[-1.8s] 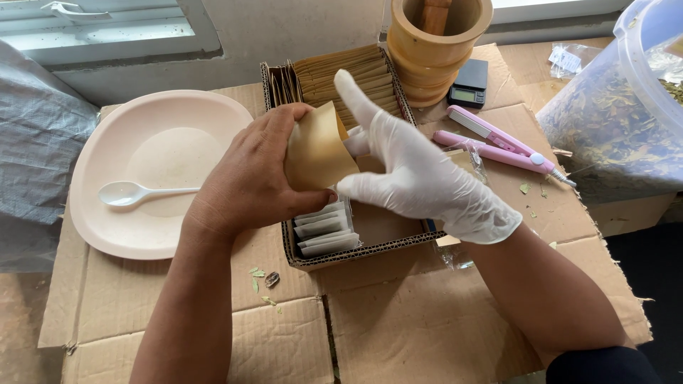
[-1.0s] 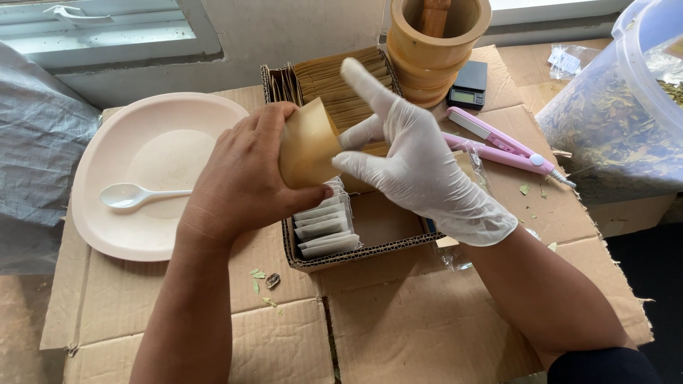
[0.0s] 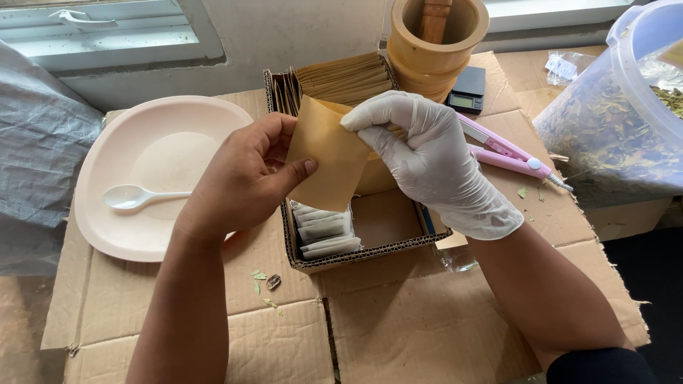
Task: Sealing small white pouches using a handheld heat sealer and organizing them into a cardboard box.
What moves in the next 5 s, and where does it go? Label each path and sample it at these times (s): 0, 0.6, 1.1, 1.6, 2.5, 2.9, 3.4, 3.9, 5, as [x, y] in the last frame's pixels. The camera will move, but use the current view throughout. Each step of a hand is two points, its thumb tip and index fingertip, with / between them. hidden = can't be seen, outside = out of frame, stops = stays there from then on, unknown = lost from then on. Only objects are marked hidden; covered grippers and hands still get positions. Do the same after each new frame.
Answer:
brown paper pouch: [326, 153] [335, 147] [363, 153] [365, 160] [363, 166] [382, 175] stops
pink handheld heat sealer: [504, 153] [504, 153] [504, 153] [504, 153] [504, 153] [504, 153] [504, 153] [504, 153] [545, 104]
left hand: [315, 164]/[318, 136] [329, 153]/[319, 127] [341, 147]/[335, 144] [336, 151]/[330, 141] [335, 159]/[333, 145] [347, 166]/[339, 126] [422, 193]/[393, 91] [526, 190]/[502, 112] [495, 196]/[473, 135]
right hand: [357, 127]/[348, 121] [362, 134]/[359, 85] [378, 138]/[369, 97] [383, 144]/[371, 122] [387, 155]/[367, 120] [383, 169]/[360, 124] [407, 170]/[398, 109] [497, 140]/[495, 118] [499, 160]/[506, 145]

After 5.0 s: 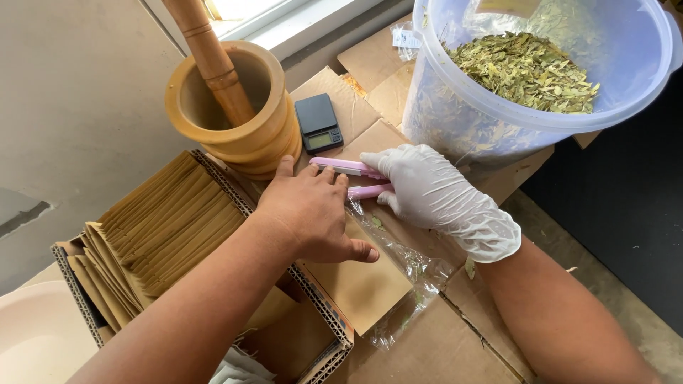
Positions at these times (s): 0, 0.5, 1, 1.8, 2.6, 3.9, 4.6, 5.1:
brown paper pouch: [271, 309] [271, 309] [246, 314] [221, 335] [224, 325] [209, 355] [210, 352] [197, 354]
pink handheld heat sealer: [363, 178] [373, 179] [258, 261] [227, 280] [221, 288] [194, 324] [200, 315] [197, 315]
left hand: [385, 255]/[340, 182] [341, 280]/[303, 167] [215, 323]/[208, 310] [191, 329]/[131, 332] [187, 326]/[182, 327] [194, 348]/[160, 326] [171, 364]/[98, 312] [130, 354]/[167, 330]
right hand: [378, 196]/[376, 179] [373, 207]/[348, 138] [276, 285]/[235, 225] [246, 293]/[204, 251] [233, 301]/[202, 259] [219, 313]/[171, 288] [223, 300]/[166, 296] [208, 317]/[160, 248]

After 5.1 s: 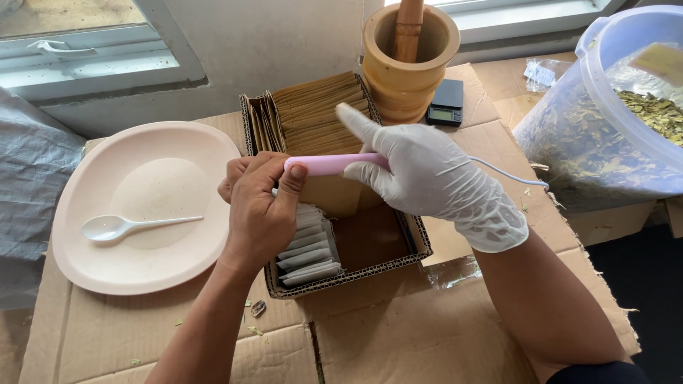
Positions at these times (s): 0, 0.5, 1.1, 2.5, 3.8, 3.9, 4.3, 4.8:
brown paper pouch: [332, 192] [338, 193] [335, 188] [339, 190] [332, 183] [330, 175] [333, 168] [332, 175]
pink handheld heat sealer: [347, 164] [351, 162] [349, 156] [353, 163] [346, 149] [345, 130] [349, 116] [349, 121]
left hand: [301, 164]/[310, 173] [301, 165]/[308, 178] [299, 154]/[304, 183] [308, 167]/[312, 185] [301, 146]/[300, 179] [298, 131]/[286, 174] [302, 108]/[291, 153] [298, 113]/[291, 159]
right hand: [351, 171]/[343, 110] [349, 165]/[364, 159] [349, 155]/[384, 166] [355, 163]/[382, 169] [349, 147]/[381, 158] [348, 134]/[369, 141] [352, 111]/[367, 121] [349, 117]/[368, 127]

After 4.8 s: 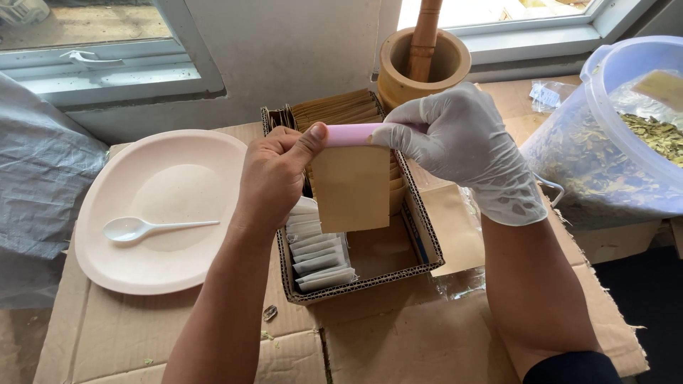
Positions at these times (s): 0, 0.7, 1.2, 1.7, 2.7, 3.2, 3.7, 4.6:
brown paper pouch: [352, 185] [359, 178] [375, 188] [366, 195] [370, 203] [376, 213] stops
pink handheld heat sealer: [369, 134] [382, 134] [390, 145] [379, 154] [394, 152] [391, 155] [392, 155] [497, 153]
left hand: [321, 126]/[312, 168] [362, 179]/[363, 160] [356, 180]/[332, 138] [345, 187]/[325, 152] [346, 180]/[331, 148] [326, 191]/[318, 164] [353, 177]/[337, 151] [427, 172]/[421, 135]
right hand: [370, 131]/[387, 141] [390, 128]/[397, 140] [396, 146]/[402, 140] [382, 154]/[390, 152] [399, 157]/[398, 142] [394, 160]/[394, 147] [397, 164]/[398, 148] [470, 180]/[482, 147]

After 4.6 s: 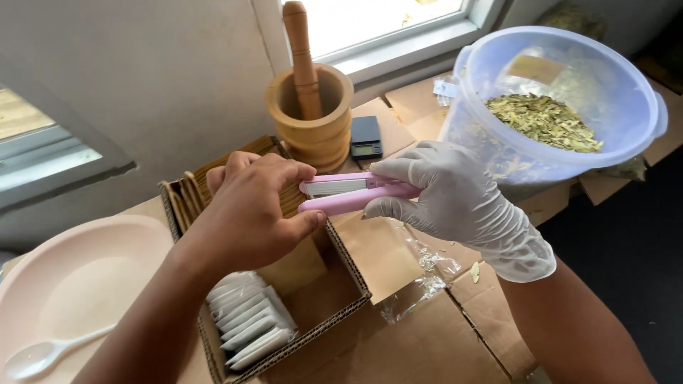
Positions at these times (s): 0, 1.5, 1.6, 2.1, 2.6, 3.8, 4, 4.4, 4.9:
brown paper pouch: [296, 263] [296, 263] [296, 263] [296, 263] hidden [271, 251] [275, 244] [280, 247] [275, 243]
pink handheld heat sealer: [368, 192] [396, 183] [391, 186] [397, 186] [398, 182] [403, 222] stops
left hand: [323, 217]/[315, 178] [357, 188]/[354, 177] [353, 194]/[351, 187] [359, 196]/[352, 181] [376, 203]/[362, 181] [259, 266]/[243, 231] [244, 266]/[236, 244] [243, 260]/[237, 251] [247, 251]/[250, 243]
right hand: [364, 214]/[370, 177] [394, 201]/[388, 175] [394, 205]/[388, 178] [399, 196]/[394, 172] [396, 187]/[391, 172] [279, 234]/[256, 199] [278, 228]/[260, 188] [293, 232]/[268, 195] [300, 240]/[264, 203]

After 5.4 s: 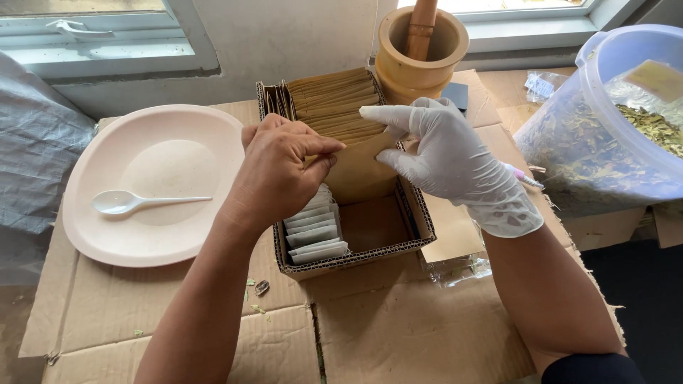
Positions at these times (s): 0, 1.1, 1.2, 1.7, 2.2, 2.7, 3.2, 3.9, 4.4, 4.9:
brown paper pouch: [361, 170] [365, 184] [365, 184] [366, 187] [365, 189] stops
left hand: [335, 156]/[346, 150] [342, 176]/[340, 168] [341, 177]/[338, 170] [341, 179]/[336, 172] [337, 178]/[334, 171] [330, 176]/[326, 172] [342, 178]/[335, 168] [335, 174]/[328, 161] [299, 185]/[307, 162] [295, 180]/[299, 172]
right hand: [379, 157]/[362, 114] [378, 175]/[380, 169] [379, 175]/[383, 170] [378, 180]/[382, 160] [377, 181]/[375, 157] [375, 184]/[374, 161] [376, 183]/[377, 160] [373, 182]/[374, 160] [355, 174]/[345, 161] [341, 187]/[328, 176]

